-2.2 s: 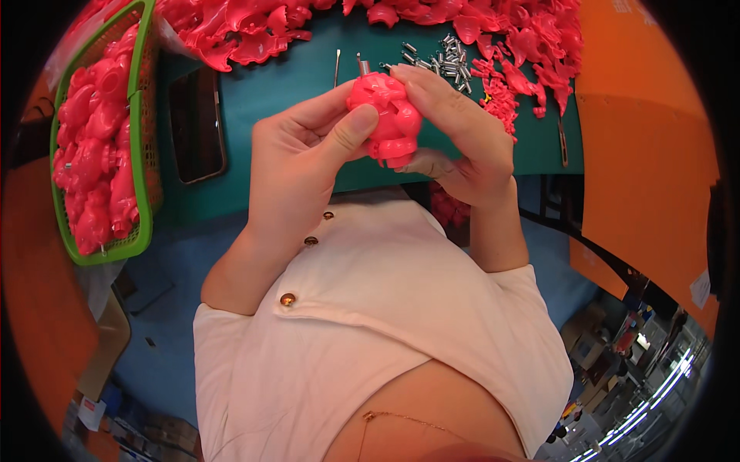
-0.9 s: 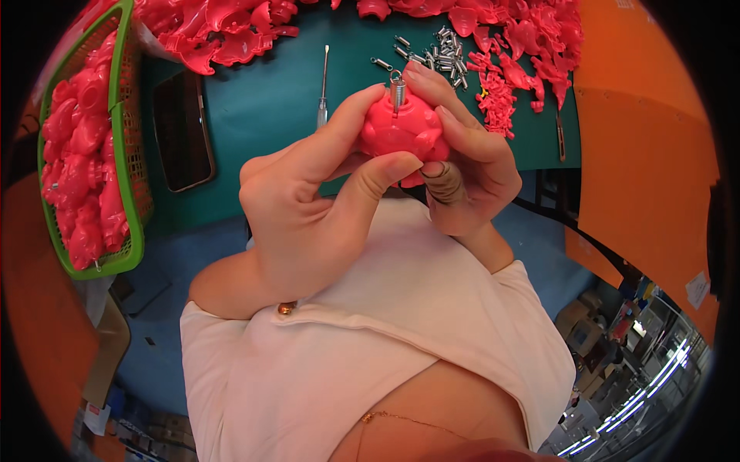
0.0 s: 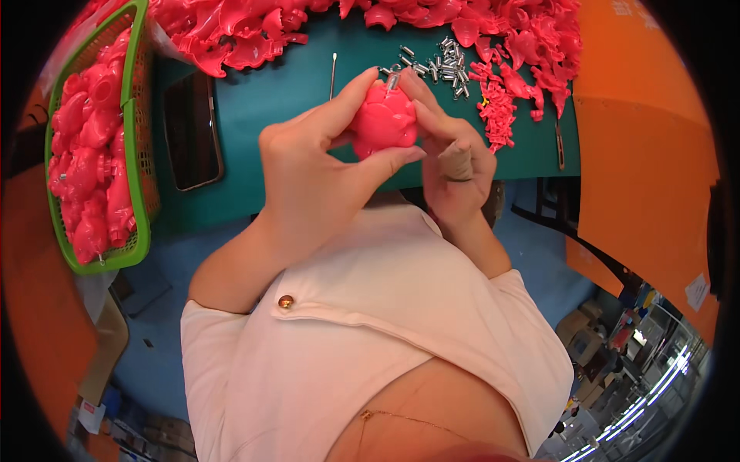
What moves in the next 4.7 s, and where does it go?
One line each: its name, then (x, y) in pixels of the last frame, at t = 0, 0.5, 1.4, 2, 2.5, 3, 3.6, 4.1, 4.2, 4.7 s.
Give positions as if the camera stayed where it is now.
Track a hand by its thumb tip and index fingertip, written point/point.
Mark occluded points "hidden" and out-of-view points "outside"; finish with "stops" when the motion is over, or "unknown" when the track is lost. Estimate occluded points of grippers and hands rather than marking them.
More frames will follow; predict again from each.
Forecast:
pink plastic toy figure with spring: (384, 119) (413, 114) (388, 122) (380, 144) (405, 143) (386, 132) (369, 139) (155, 105) (64, 131) hidden
left hand: (398, 153)/(369, 69) (408, 151)/(399, 90) (379, 154)/(380, 76) (367, 170)/(376, 117) (373, 173)/(377, 130) (366, 158)/(359, 114) (353, 152)/(358, 127) (134, 123)/(110, 101) (47, 136)/(39, 136) (188, 60)/(156, 42)
right hand: (448, 147)/(427, 98) (441, 123)/(432, 90) (398, 164)/(397, 90) (386, 157)/(386, 126) (428, 172)/(401, 108) (391, 158)/(386, 106) (371, 165)/(368, 121) (367, 176)/(374, 68) (381, 146)/(381, 77) (396, 84)/(391, 67)

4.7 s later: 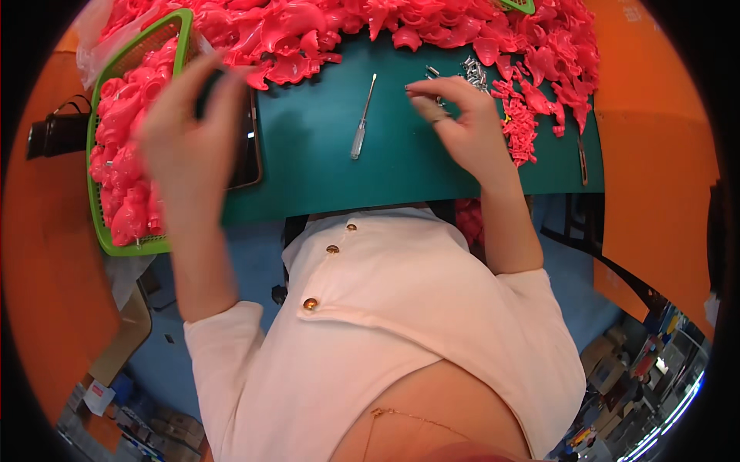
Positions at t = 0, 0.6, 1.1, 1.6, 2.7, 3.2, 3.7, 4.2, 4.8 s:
pink plastic half shell: hidden (283, 94) (291, 97) (292, 109) (302, 117) (360, 150) (400, 181) (400, 179) (392, 168)
pink plastic half shell: hidden hidden hidden (370, 153) (383, 139) stops
pink plastic half shell: hidden (330, 95) (347, 111) (416, 143) (410, 123) stops
small metal spring: hidden hidden hidden hidden (414, 90) (414, 90) (403, 148) (405, 142) (385, 131)
left hand: (231, 74)/(200, 56) (321, 118)/(330, 92) (300, 104)/(274, 83) (332, 156)/(352, 139) (302, 120)/(282, 94) (357, 130)/(373, 113) (404, 157)/(416, 151) (398, 158)/(416, 160) (388, 153)/(403, 141)
right hand: (421, 101)/(416, 85) (399, 111)/(396, 100) (352, 128)/(346, 85) (418, 124)/(400, 121) outside (418, 90)/(420, 75) (418, 147)/(407, 137) (412, 149)/(400, 138) (512, 128)/(513, 117)

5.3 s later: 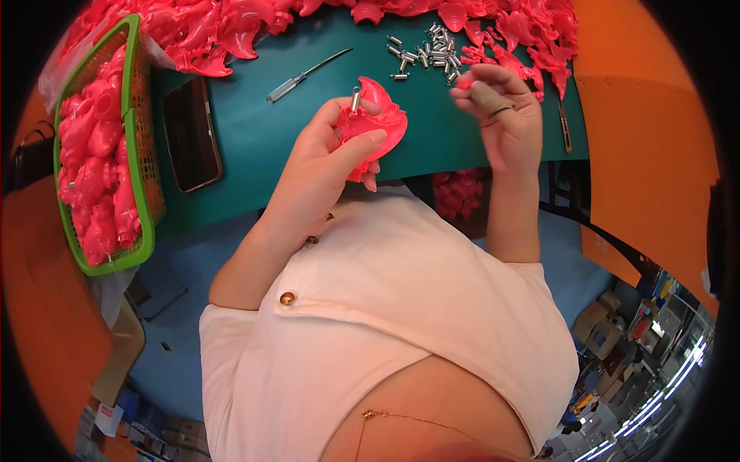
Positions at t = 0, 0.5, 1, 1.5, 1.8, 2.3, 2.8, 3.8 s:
pink plastic half shell: (368, 136) (362, 137) (360, 140) (359, 138) (358, 130) (318, 123) (306, 115) (309, 96)
small metal spring: (355, 100) (355, 103) (352, 101) (345, 102) (346, 93) (299, 83) (280, 83) (276, 72)
tiny pink plastic lever: (465, 83) (381, 112) (375, 117) (363, 116) (375, 113) hidden hidden hidden
left hand: (381, 127)/(378, 110) (374, 136)/(374, 104) (364, 132)/(374, 104) (360, 114)/(373, 104) (363, 104)/(366, 99) (319, 89)/(321, 91) (297, 84)/(308, 86) (275, 75)/(312, 68)
right hand: (482, 85)/(476, 70) (393, 124)/(394, 105) (387, 125)/(388, 117) (387, 123)/(376, 117) (391, 117)/(384, 101) (386, 44)/(388, 28) (363, 68)/(361, 40) (359, 65)/(386, 49)

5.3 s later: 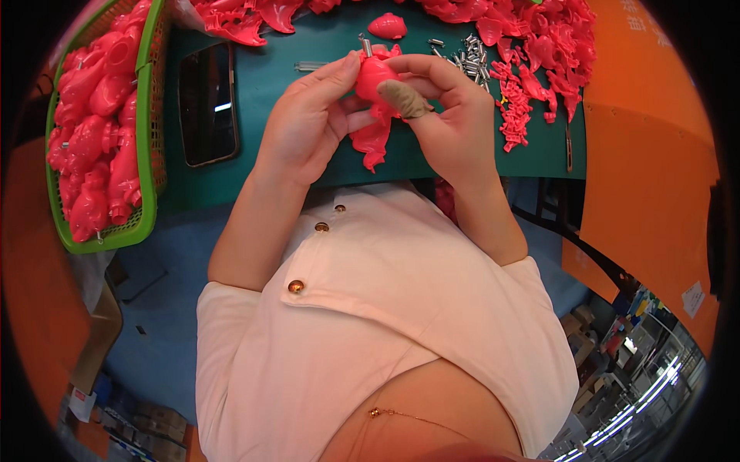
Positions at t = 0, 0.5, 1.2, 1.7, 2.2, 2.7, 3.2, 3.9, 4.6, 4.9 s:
pink plastic half shell: (376, 90) (390, 86) (338, 58) (433, 167) (396, 85) (403, 100) (404, 111) (377, 88) (360, 97) (364, 96)
pink plastic half shell: hidden hidden (413, 99) (415, 72) stops
pink molded toy body half: hidden hidden (535, 85) (535, 85) (532, 86) (474, 140) (452, 126) (445, 115) (427, 131) (431, 129)
small metal spring: (367, 47) (385, 43) (311, 26) (429, 129) (387, 47) (390, 61) (390, 70) (355, 53) (339, 65) (342, 63)
pink oval plastic cover: (376, 79) (389, 75) (314, 56) (413, 156) (376, 72) (380, 89) (383, 100) (354, 81) (337, 93) (340, 92)
left hand: (344, 55)/(376, 54) (367, 55)/(393, 53) (289, 46)/(327, 43) (409, 142)/(432, 153) (372, 66)/(395, 71) (369, 75)/(398, 83) (369, 88)/(395, 101) (348, 75)/(378, 72) (324, 85)/(352, 79) (325, 82)/(355, 78)
right hand: (386, 87)/(388, 63) (386, 98)/(396, 73) (412, 136)/(416, 109) (532, 62)/(540, 56) (532, 100)/(536, 84) (483, 114)/(465, 106) (443, 151)/(460, 105) (431, 153)/(472, 79) (430, 162)/(448, 133) (443, 154)/(464, 117)

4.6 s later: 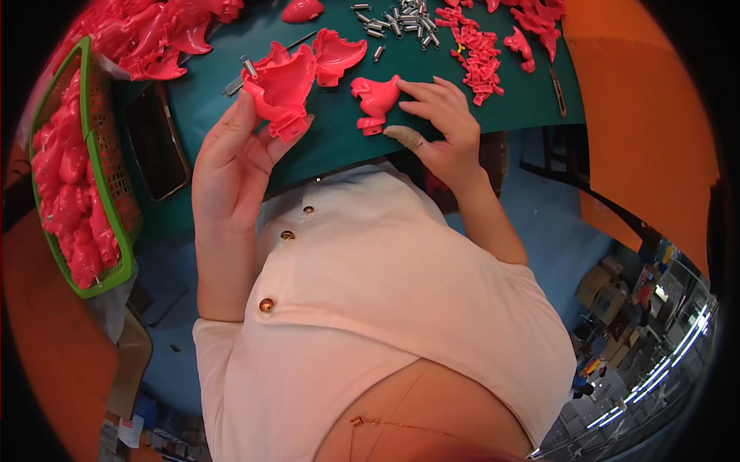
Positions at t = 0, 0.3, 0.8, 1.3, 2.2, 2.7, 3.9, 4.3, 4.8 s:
pink plastic half shell: (282, 91) (285, 89) (329, 86) (341, 82) (330, 94) (336, 90) (344, 99) (342, 99) (342, 113)
pink molded toy body half: (376, 103) (376, 101) (438, 59) (397, 64) (361, 95) (366, 96) (380, 99) (380, 98) (379, 114)
small metal spring: (250, 68) (251, 66) (288, 57) (300, 48) (313, 43) (327, 41) (341, 44) (346, 49) (338, 72)
pink oval plastic cover: (257, 96) (259, 95) (304, 91) (319, 83) hidden hidden hidden hidden hidden
left hand: (238, 94)/(273, 76) (236, 92)/(273, 74) (274, 86)/(315, 74) (299, 78)/(330, 67) (331, 83)/(348, 57) (345, 92)/(359, 68) (357, 119)/(339, 54) (369, 126)/(348, 50) (364, 140)/(343, 70)
right hand: (389, 135)/(399, 99) (399, 124)/(411, 78) (457, 118)/(444, 20) (414, 145)/(409, 15) (375, 156)/(363, 46) (377, 155)/(370, 52) (379, 132)/(389, 56) (374, 138)/(390, 59) (374, 146)/(383, 82)

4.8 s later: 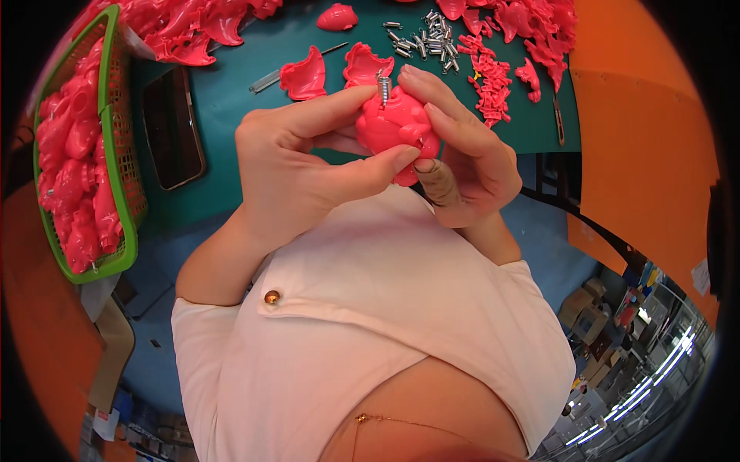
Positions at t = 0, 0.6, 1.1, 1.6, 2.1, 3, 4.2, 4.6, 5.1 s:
pink plastic half shell: (383, 127) (383, 134) (396, 121) (371, 122) (358, 151) (376, 100) hidden hidden hidden
pink plastic half shell: (303, 76) (303, 76) (303, 76) (303, 76) (303, 76) (303, 76) (303, 76) (271, 107) (360, 139)
pink molded toy body half: (416, 133) (415, 139) (427, 125) (393, 124) (372, 147) (382, 90) hidden hidden hidden
small metal spring: (384, 89) (383, 94) (385, 82) (373, 89) (368, 159) (420, 71) hidden hidden hidden
left hand: (398, 155)/(387, 87) (403, 168)/(385, 97) (414, 170)/(394, 88) (402, 157)/(382, 91) (366, 177)/(366, 130) (372, 142)/(341, 92) (248, 93)/(218, 62) (269, 88)/(276, 75) (360, 125)/(366, 111)
right hand: (407, 162)/(426, 105) (412, 176)/(424, 116) (455, 143)/(434, 93) (444, 163)/(404, 108) (357, 183)/(365, 136) (411, 99)/(384, 77) (350, 72)/(351, 45) (433, 53)/(438, 42) (413, 81)/(413, 70)

